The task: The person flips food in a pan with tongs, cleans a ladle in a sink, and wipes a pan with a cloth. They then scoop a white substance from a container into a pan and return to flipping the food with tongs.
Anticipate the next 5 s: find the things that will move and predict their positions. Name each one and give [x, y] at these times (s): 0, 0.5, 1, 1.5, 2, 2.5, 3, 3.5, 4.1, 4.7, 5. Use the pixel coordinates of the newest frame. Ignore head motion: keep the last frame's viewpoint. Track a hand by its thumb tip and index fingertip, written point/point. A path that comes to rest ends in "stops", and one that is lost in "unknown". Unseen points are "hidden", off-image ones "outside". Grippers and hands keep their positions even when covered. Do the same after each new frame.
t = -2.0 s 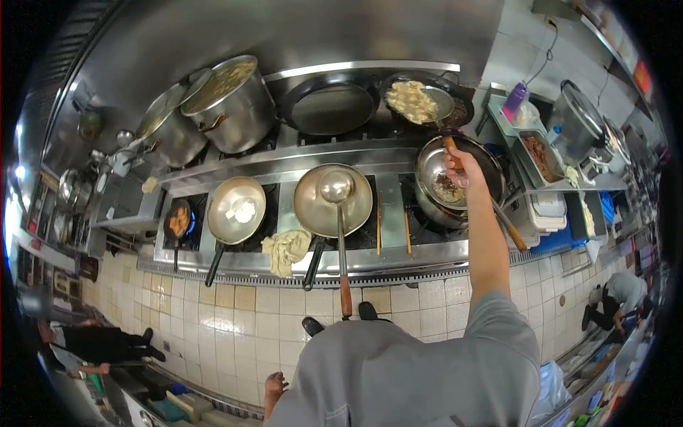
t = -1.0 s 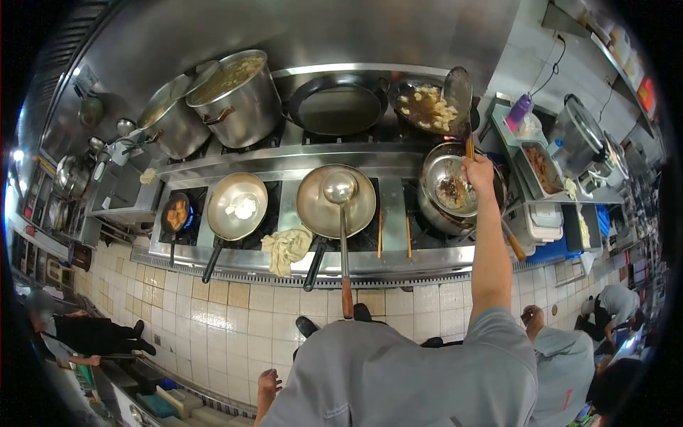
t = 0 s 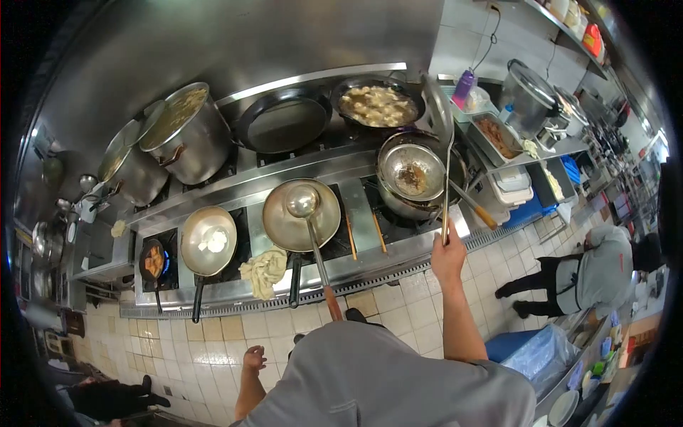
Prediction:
mesh skimmer with wooden handle: [441, 117] [416, 90] [392, 95] [380, 97] [387, 85] [414, 82] [400, 107] [393, 106] [422, 163] [419, 169] [419, 169]
left hand: [263, 348]/[260, 347] [283, 392]/[278, 387] [288, 397]/[287, 396] [282, 390]/[278, 387] [273, 381]/[271, 380] [287, 395]/[284, 393] [278, 387]/[277, 386] [284, 395]/[286, 397] [265, 399]/[262, 395] [234, 415]/[233, 412] [215, 410]/[217, 409]
right hand: [441, 236]/[448, 216] [423, 141]/[426, 141] [401, 140]/[401, 144] [406, 142]/[406, 149] [421, 146]/[418, 145] [434, 132]/[434, 131] [419, 141]/[418, 148] [410, 143]/[408, 145] [414, 241]/[412, 239] [431, 252]/[437, 253] [369, 249]/[369, 244]

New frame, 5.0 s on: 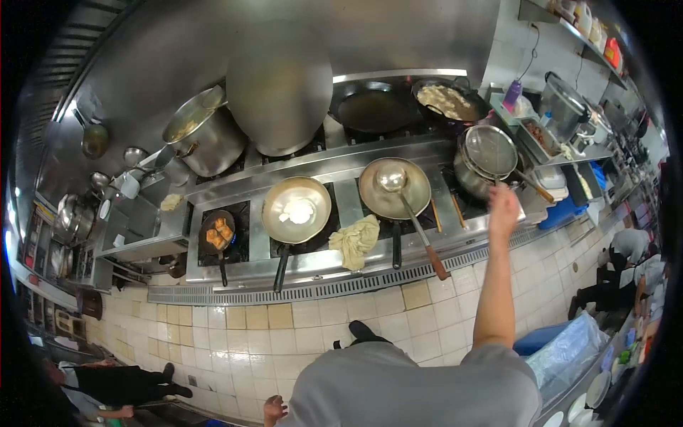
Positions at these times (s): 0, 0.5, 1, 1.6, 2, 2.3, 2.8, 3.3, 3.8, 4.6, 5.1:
left hand: [278, 396]/[277, 395] [260, 388]/[260, 387] [201, 394]/[203, 392] [190, 387]/[194, 387] [176, 378]/[178, 376] [182, 367]/[185, 363] [187, 300]/[190, 293] [190, 399]/[192, 401] [183, 366]/[185, 362] [187, 374]/[189, 371] [198, 371]/[200, 369]
right hand: [496, 190]/[493, 188] [402, 167]/[416, 153] [208, 276]/[215, 283] [222, 274]/[223, 281] [223, 271]/[223, 278] [229, 272]/[229, 279] [229, 269]/[230, 275] [230, 269]/[230, 275] [229, 265]/[229, 271] [210, 280]/[210, 280] [299, 353]/[312, 355]

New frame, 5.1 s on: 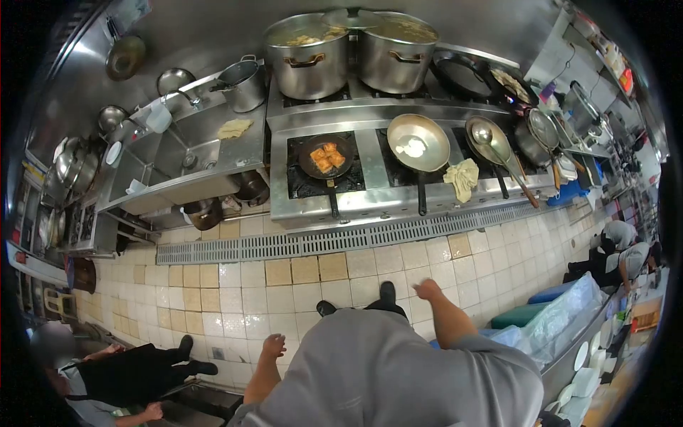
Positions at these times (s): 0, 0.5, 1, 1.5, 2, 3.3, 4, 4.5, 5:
small black frying pan with browned food pieces: [326, 159] [326, 159] [326, 159] [326, 159] [326, 159] [327, 158] [319, 172] stops
left hand: [284, 336]/[280, 334] [327, 313]/[321, 312] [354, 269]/[348, 264] [356, 277]/[354, 276] [409, 281]/[400, 280] [342, 192]/[330, 196] [319, 212]/[316, 216] [313, 216]/[311, 222] [309, 210]/[305, 214]
right hand: [413, 288]/[421, 289] [471, 296]/[469, 300] [457, 319]/[457, 327] [485, 288]/[482, 292] [510, 248]/[510, 252] [503, 272]/[502, 275] [473, 297]/[471, 298] [478, 286]/[476, 288] [481, 288]/[479, 290]

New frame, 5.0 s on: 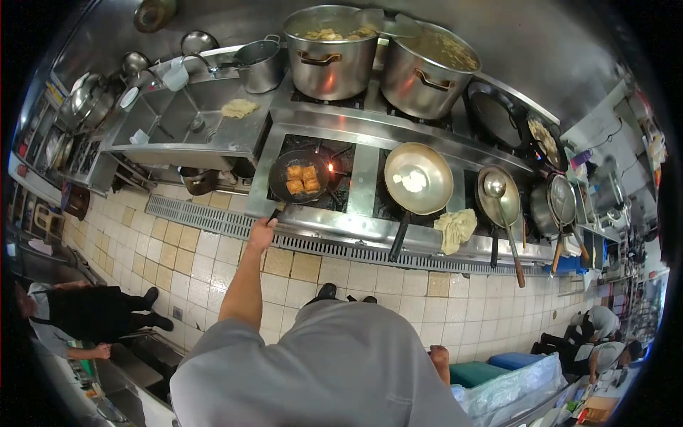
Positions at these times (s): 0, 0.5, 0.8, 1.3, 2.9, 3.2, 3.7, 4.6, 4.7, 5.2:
small black frying pan with browned food pieces: [299, 178] [300, 174] [303, 169] [311, 166] stops
left hand: [277, 220]/[273, 222] [281, 214]/[279, 220] [294, 213]/[291, 219] [297, 209]/[296, 219] [283, 289]/[282, 290] [301, 333]/[297, 334] [304, 334]/[300, 336] [284, 338]/[280, 334] [284, 335]/[281, 333] [242, 318]/[240, 321]
right hand: [432, 347]/[430, 347] [428, 348]/[427, 348] [423, 351]/[422, 351] [427, 346]/[424, 347] [432, 343]/[428, 345] [421, 349]/[420, 357] [432, 382]/[429, 383] [425, 365]/[424, 364] [430, 366]/[427, 365] [394, 381]/[392, 381]

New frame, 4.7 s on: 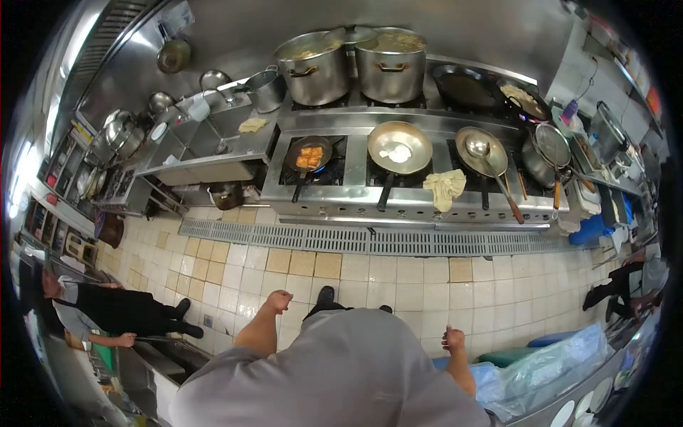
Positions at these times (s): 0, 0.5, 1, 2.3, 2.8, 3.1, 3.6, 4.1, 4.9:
left hand: [292, 295]/[291, 297] [259, 293]/[258, 297] [257, 268]/[257, 269] [286, 285]/[284, 286] [244, 299]/[245, 301] [214, 306]/[213, 308] [175, 218]/[176, 214] [86, 151]/[81, 131] [116, 110]/[113, 99]
right hand: [446, 332]/[445, 332] [407, 347]/[406, 349] [364, 370]/[362, 374] [427, 338]/[428, 342] [392, 304]/[395, 308] [340, 307]/[345, 311] [310, 287]/[311, 293] [232, 203]/[236, 205] [229, 278]/[231, 279]

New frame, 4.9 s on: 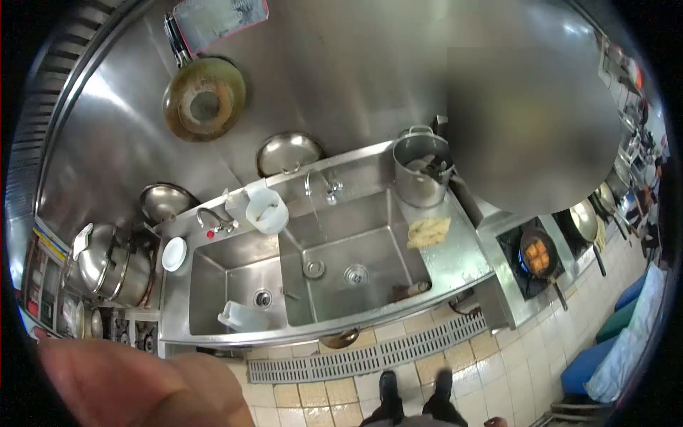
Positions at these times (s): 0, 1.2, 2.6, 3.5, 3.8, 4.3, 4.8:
right hand: [485, 423]/[484, 423] [518, 420]/[515, 425] [579, 285]/[578, 291] [588, 354]/[588, 357] stops

